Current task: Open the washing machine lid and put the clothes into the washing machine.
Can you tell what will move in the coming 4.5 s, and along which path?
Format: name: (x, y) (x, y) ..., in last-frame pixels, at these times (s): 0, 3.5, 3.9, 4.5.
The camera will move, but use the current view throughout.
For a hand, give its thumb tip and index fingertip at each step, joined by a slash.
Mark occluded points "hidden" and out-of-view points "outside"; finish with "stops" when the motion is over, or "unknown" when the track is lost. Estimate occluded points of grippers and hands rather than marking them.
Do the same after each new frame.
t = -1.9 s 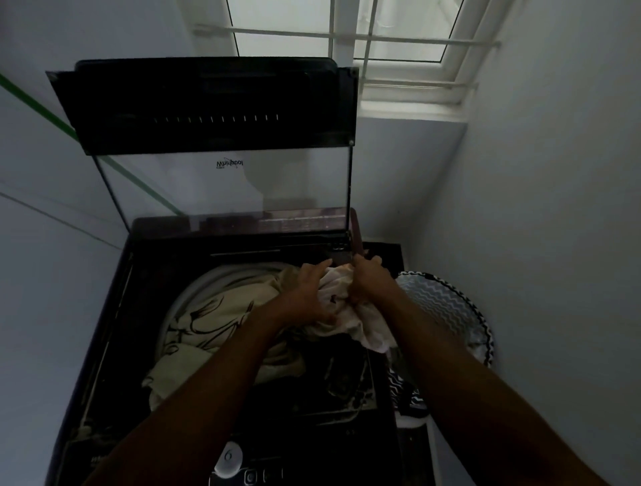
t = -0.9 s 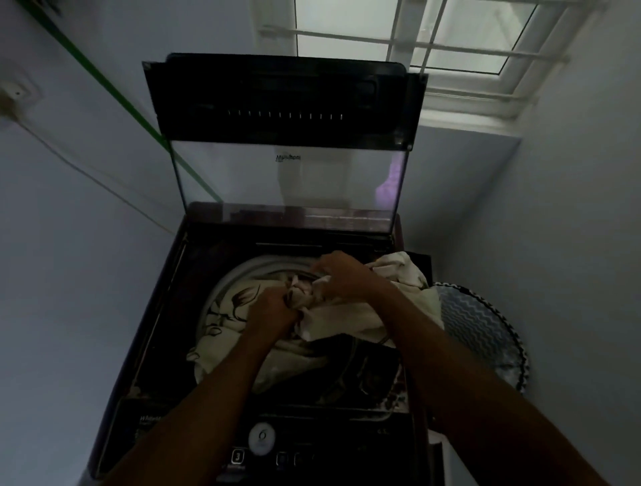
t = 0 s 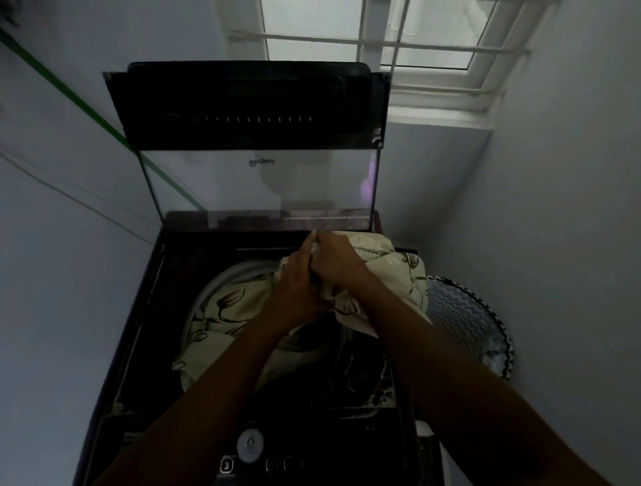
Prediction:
cream patterned cloth: (311, 301) hidden (264, 329) (263, 327)

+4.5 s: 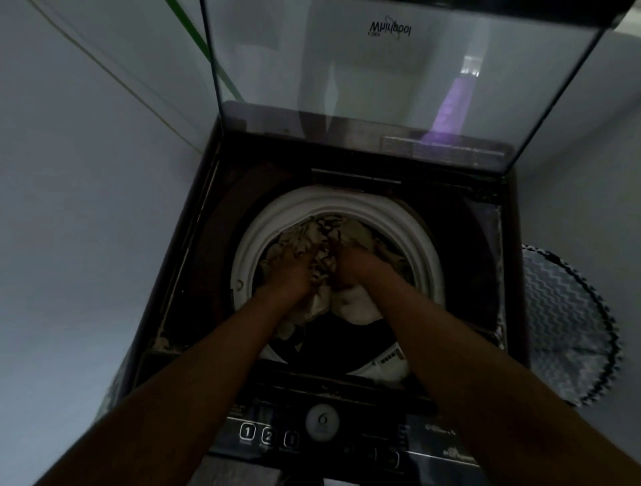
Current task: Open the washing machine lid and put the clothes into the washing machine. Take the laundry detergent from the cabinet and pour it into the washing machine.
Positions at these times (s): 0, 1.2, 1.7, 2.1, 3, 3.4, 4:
left hand: (317, 283)/(314, 244) (523, 290)/(530, 263) (588, 279)/(587, 276) (581, 253)/(596, 241) (379, 216)/(392, 193) (322, 173)/(339, 152) unknown
right hand: (325, 278)/(336, 236) (545, 266)/(545, 253) (599, 266)/(589, 252) (585, 248)/(580, 239) (441, 212)/(432, 197) (394, 176)/(385, 146) unknown

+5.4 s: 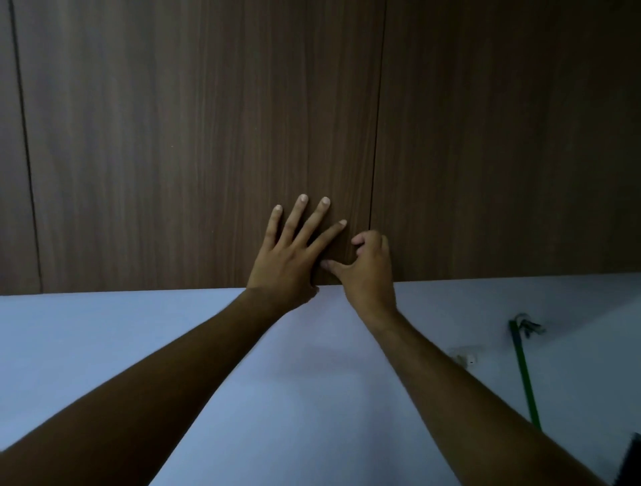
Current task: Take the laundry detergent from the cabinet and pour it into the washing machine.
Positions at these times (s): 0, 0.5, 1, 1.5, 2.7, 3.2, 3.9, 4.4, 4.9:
wooden cabinet door: (205, 135) (209, 122) (203, 36) outside hidden hidden hidden hidden hidden
left hand: (320, 291)/(335, 220) (319, 293)/(345, 225) (373, 269)/(360, 169) unknown
right hand: (323, 260)/(351, 238) (347, 241)/(377, 223) (380, 206)/(370, 250) (30, 334)/(131, 325) unknown

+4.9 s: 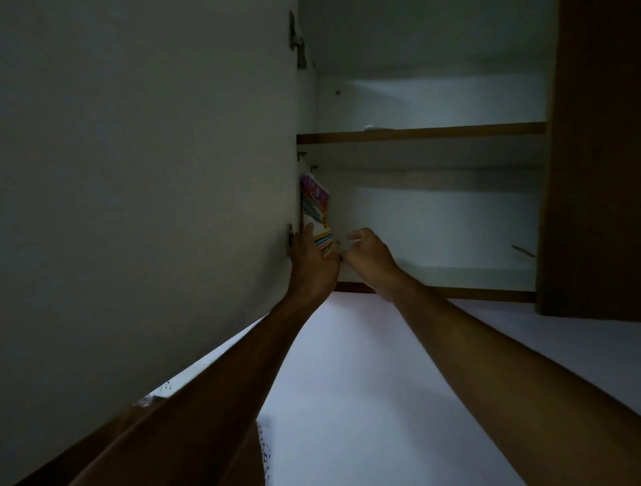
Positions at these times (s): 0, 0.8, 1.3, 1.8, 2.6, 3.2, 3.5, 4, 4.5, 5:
colorful white detergent bag: (317, 222) (315, 224) (338, 220) (450, 217) outside hidden hidden hidden hidden hidden
left hand: (342, 256)/(316, 229) (333, 240)/(315, 230) (336, 253)/(335, 232) (442, 262)/(429, 243) outside unknown
right hand: (342, 253)/(348, 236) (322, 244)/(319, 249) (348, 252)/(352, 244) (474, 272)/(472, 265) unknown

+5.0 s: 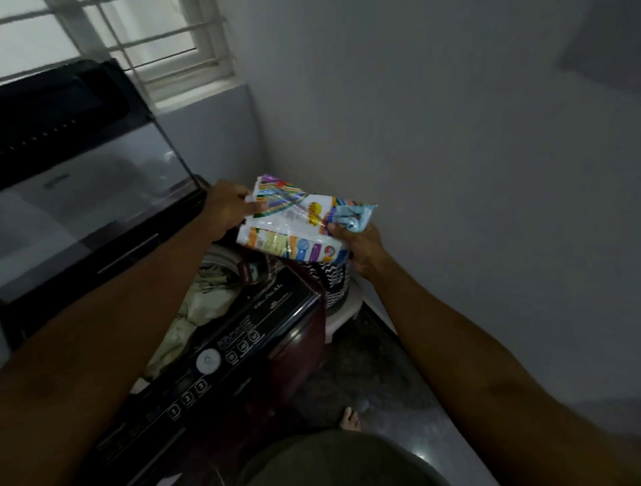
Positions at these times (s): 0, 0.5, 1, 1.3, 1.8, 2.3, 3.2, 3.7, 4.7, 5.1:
colorful white detergent bag: (302, 222) (308, 233) (306, 235) (304, 239) (304, 239) (309, 239) (305, 234) (299, 233) (293, 230) (291, 228)
left hand: (269, 207)/(255, 207) (269, 217)/(262, 216) (263, 221)/(259, 218) (262, 227)/(259, 223) (260, 230)/(255, 227) (260, 232)/(257, 232) (258, 238)/(249, 230) (253, 239)/(245, 229) (249, 234)/(243, 232) (250, 234)/(245, 231)
right hand: (327, 231)/(332, 221) (330, 239)/(339, 230) (327, 240)/(337, 229) (327, 243)/(337, 230) (323, 241)/(335, 228) (329, 241)/(341, 227) (323, 230)/(338, 214) (318, 226)/(332, 213) (307, 220)/(321, 206) (308, 219)/(321, 203)

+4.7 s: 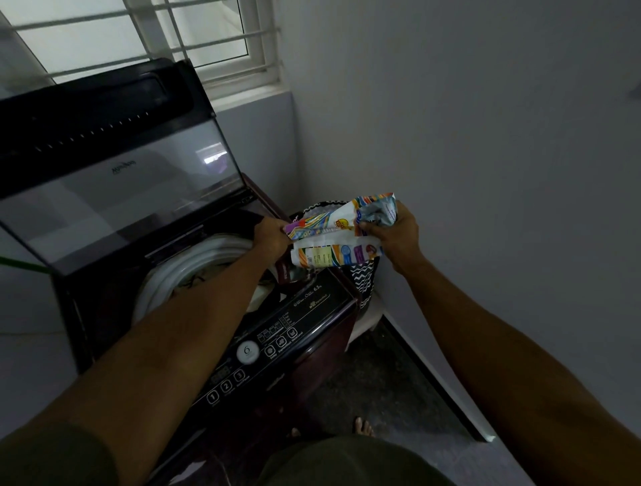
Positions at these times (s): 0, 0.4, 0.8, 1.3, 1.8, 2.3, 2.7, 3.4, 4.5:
right hand: (359, 225)/(372, 213) (359, 224)/(372, 210) (360, 221)/(371, 206) (359, 217)/(372, 202) (360, 219)/(369, 204) (360, 223)/(370, 206) (359, 220)/(370, 206) (356, 215)/(366, 202) (355, 215)/(366, 200)

